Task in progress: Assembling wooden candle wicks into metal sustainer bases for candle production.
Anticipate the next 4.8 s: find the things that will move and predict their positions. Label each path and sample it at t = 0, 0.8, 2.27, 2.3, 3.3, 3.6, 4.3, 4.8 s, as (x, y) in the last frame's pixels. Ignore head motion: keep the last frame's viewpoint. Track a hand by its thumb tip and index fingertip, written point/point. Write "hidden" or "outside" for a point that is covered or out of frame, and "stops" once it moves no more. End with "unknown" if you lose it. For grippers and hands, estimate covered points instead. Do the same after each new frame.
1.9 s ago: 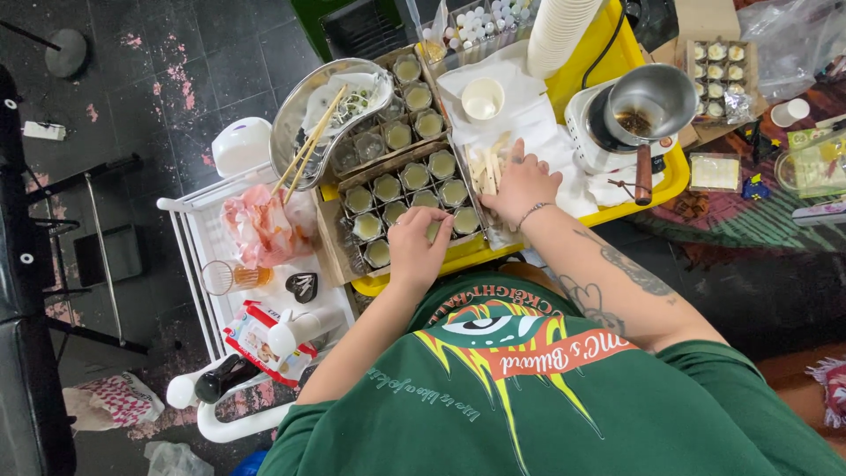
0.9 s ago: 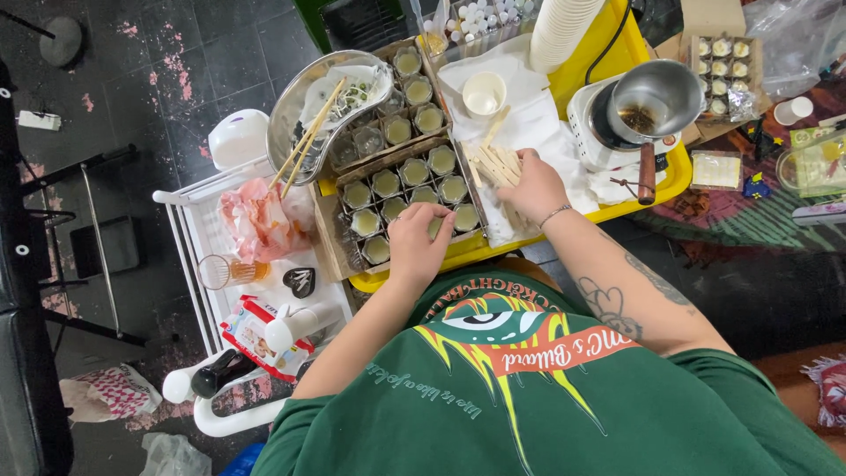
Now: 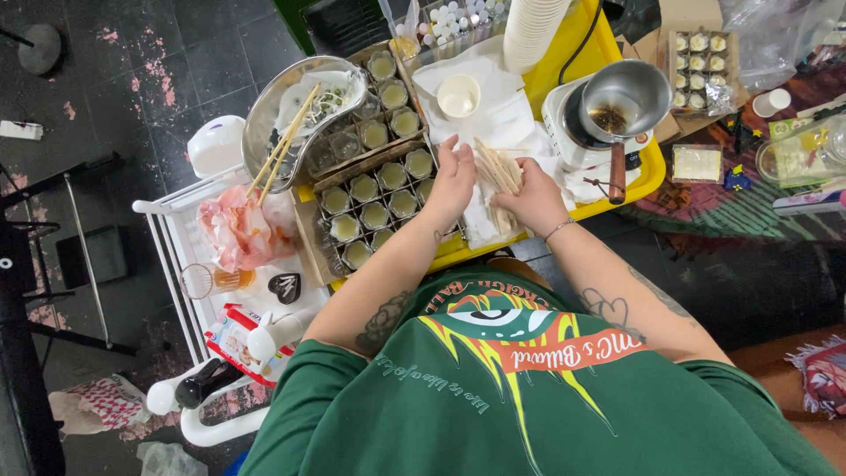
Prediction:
bundle of wooden sticks: (498, 168) (504, 166) (508, 144) (508, 142) (519, 137) (522, 137) (505, 182) (509, 192)
left hand: (466, 148)/(456, 137) (476, 152)/(480, 164) (486, 153)/(487, 147) (486, 153)/(487, 145) (520, 256)/(522, 252) (509, 233)/(519, 230) (489, 181)/(495, 156) (538, 215)/(503, 156)
right hand: (494, 200)/(511, 167) (505, 192)/(512, 162) (493, 168)/(501, 139) (494, 166)/(501, 138) (503, 158)/(512, 131) (505, 156)/(518, 126) (495, 197)/(511, 176) (492, 216)/(519, 177)

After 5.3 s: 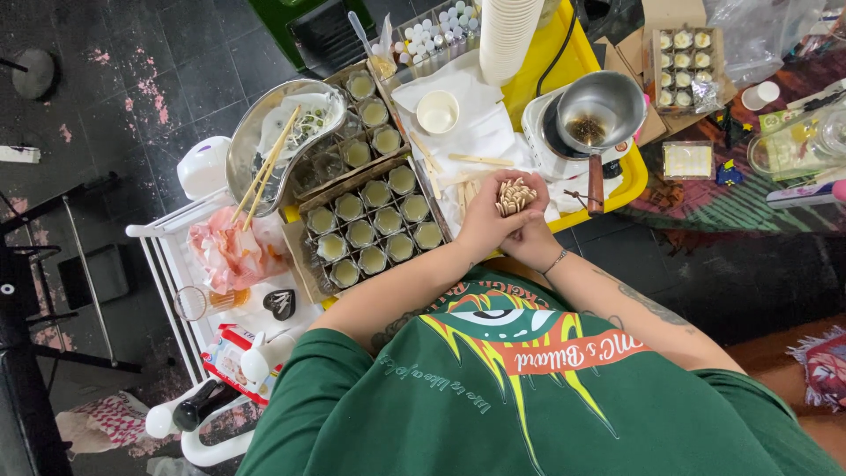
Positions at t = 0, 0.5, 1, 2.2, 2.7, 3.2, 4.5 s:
bundle of wooden sticks: (514, 197) (515, 194) (433, 176) (392, 195) (381, 208) (403, 195) (380, 183)
left hand: (536, 214)/(519, 177) (536, 206)/(529, 184) (421, 154)/(425, 157) (372, 175)/(375, 175) (363, 189)/(367, 187) (401, 175)/(399, 173) (367, 158)/(360, 153)
right hand: (490, 234)/(536, 178) (492, 231)/(544, 164) (485, 186)/(480, 160) (453, 135)/(450, 149) (426, 159)/(436, 150) (444, 175)/(452, 173) (439, 165)/(446, 167)

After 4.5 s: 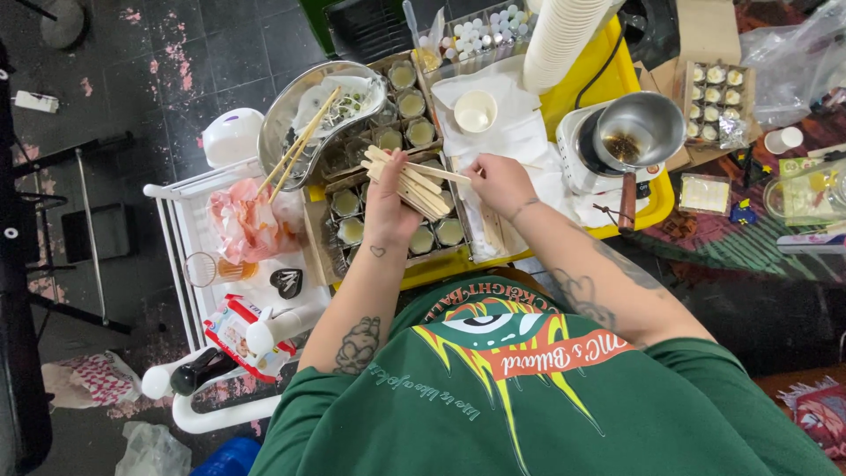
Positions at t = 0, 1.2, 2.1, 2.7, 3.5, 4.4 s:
bundle of wooden sticks: (407, 184) (407, 193) (419, 196) (428, 198) (426, 198) (490, 208)
left hand: (397, 157)/(391, 152) (398, 169)/(398, 163) (412, 170)/(407, 166) (423, 172)/(420, 168) (421, 171)/(418, 169) (507, 193)/(499, 167)
right hand: (466, 173)/(472, 175) (513, 164)/(519, 165) (520, 156)/(524, 155) (527, 155)/(525, 150) (544, 121)/(537, 114) (521, 183)/(519, 167)

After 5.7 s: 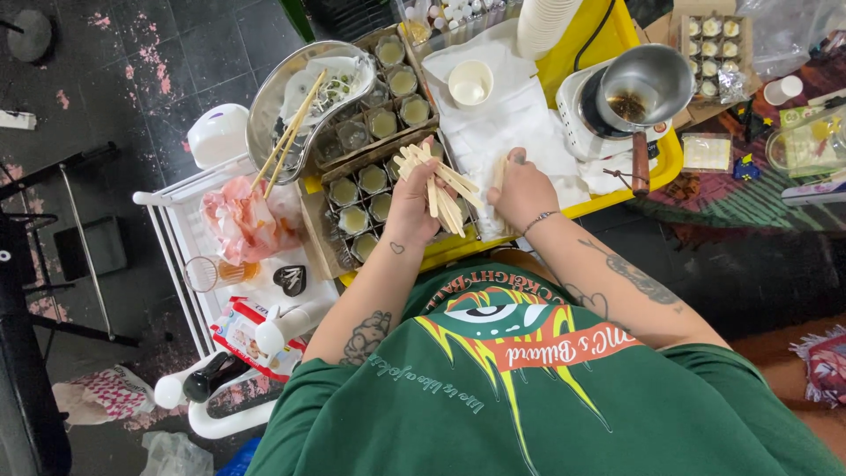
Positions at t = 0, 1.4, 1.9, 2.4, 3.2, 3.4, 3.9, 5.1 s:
bundle of wooden sticks: (435, 182) (434, 183) (433, 186) (432, 187) (460, 175) (483, 158) (499, 160) (503, 173)
left hand: (432, 162)/(429, 137) (429, 163)/(428, 139) (425, 165)/(423, 141) (426, 167)/(423, 141) (467, 160)/(461, 136) (503, 163)/(492, 136) (516, 170)/(509, 139) (524, 206)/(477, 129)
right hand: (491, 193)/(519, 160) (514, 176)/(515, 166) (483, 181)/(509, 170) (484, 200)/(488, 193) (546, 123)/(540, 134) (529, 128)/(522, 139) (523, 153)/(506, 143) (480, 198)/(494, 144)

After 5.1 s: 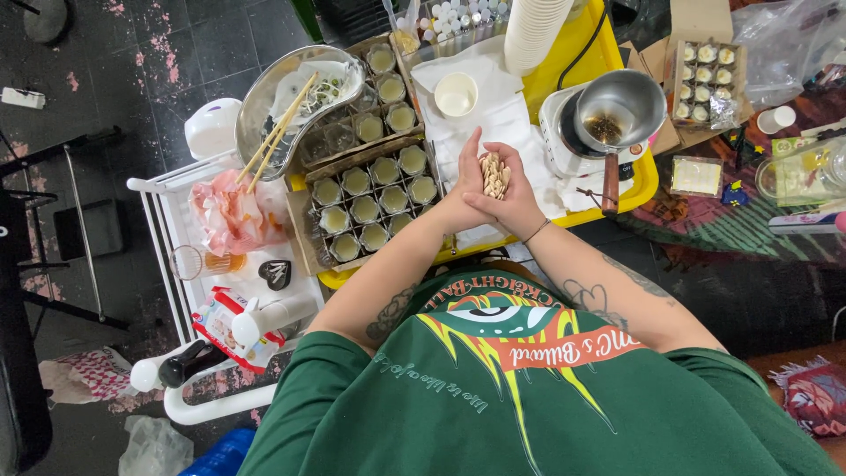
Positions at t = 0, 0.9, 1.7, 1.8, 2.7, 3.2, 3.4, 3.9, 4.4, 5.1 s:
bundle of wooden sticks: (494, 176) (518, 162) (517, 169) (522, 167) (474, 75) (461, 88) (450, 95) (442, 102) (455, 101) (583, 45)
white paper cup: (456, 95) (456, 95) (456, 95) (456, 95) (456, 95) (456, 95) (456, 95) (436, 101) (444, 100) (572, 34)
left hand: (513, 210)/(471, 131) (472, 162)/(457, 126) (454, 155)/(464, 137) (454, 155)/(465, 140) (395, 181)/(406, 171) (397, 177)/(403, 168) (399, 178)/(404, 167) (397, 178)/(399, 168) (419, 171)/(424, 163) (462, 168)/(465, 159)
right hand: (470, 199)/(487, 147) (490, 171)/(511, 138) (490, 169)/(507, 153) (494, 166)/(512, 152) (446, 81)/(463, 64) (438, 94)/(456, 75) (430, 106)/(452, 70) (435, 131)/(458, 69) (458, 130)/(466, 80) (578, 81)/(571, 16)

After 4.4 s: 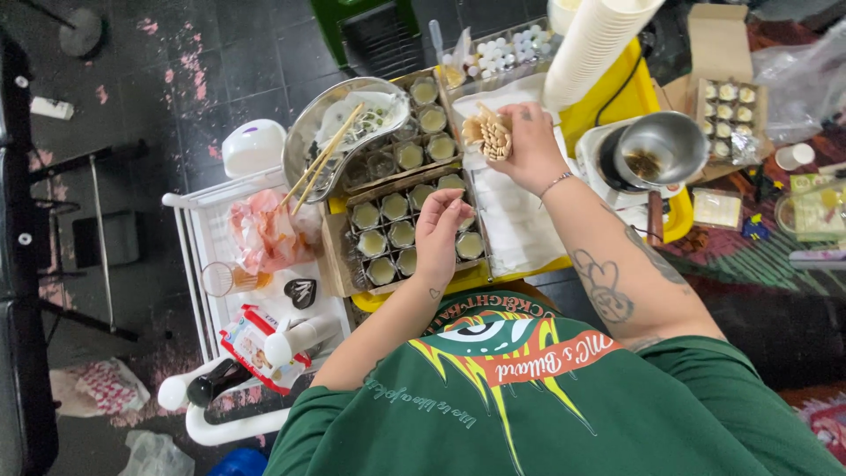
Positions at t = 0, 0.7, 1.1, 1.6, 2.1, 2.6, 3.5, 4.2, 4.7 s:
bundle of wooden sticks: (489, 134) (810, 40) (750, 13) (723, 23) (717, 50) (719, 47) outside stops
white paper cup: (497, 140) (632, 92) (623, 76) (617, 75) (632, 84) (660, 71) (843, 27) stops
tall stack of paper cups: (595, 45) (595, 45) (595, 45) (595, 45) (595, 45) (583, 41) (608, 40) outside outside
left hand: (456, 203)/(460, 194) (500, 200)/(502, 191) (482, 209)/(482, 200) (477, 220)/(475, 211) (539, 163)/(484, 124) (558, 112)/(511, 63) (553, 117)/(508, 71) (519, 185)/(508, 165) (575, 234)/(573, 197)
right hand: (492, 161)/(501, 114) (616, 115)/(609, 56) (592, 111)/(583, 61) (569, 120)/(574, 78) (579, 123)/(562, 82) (577, 133)/(565, 84) (585, 140)/(609, 75) (660, 221)/(652, 211) (569, 204)/(570, 168)

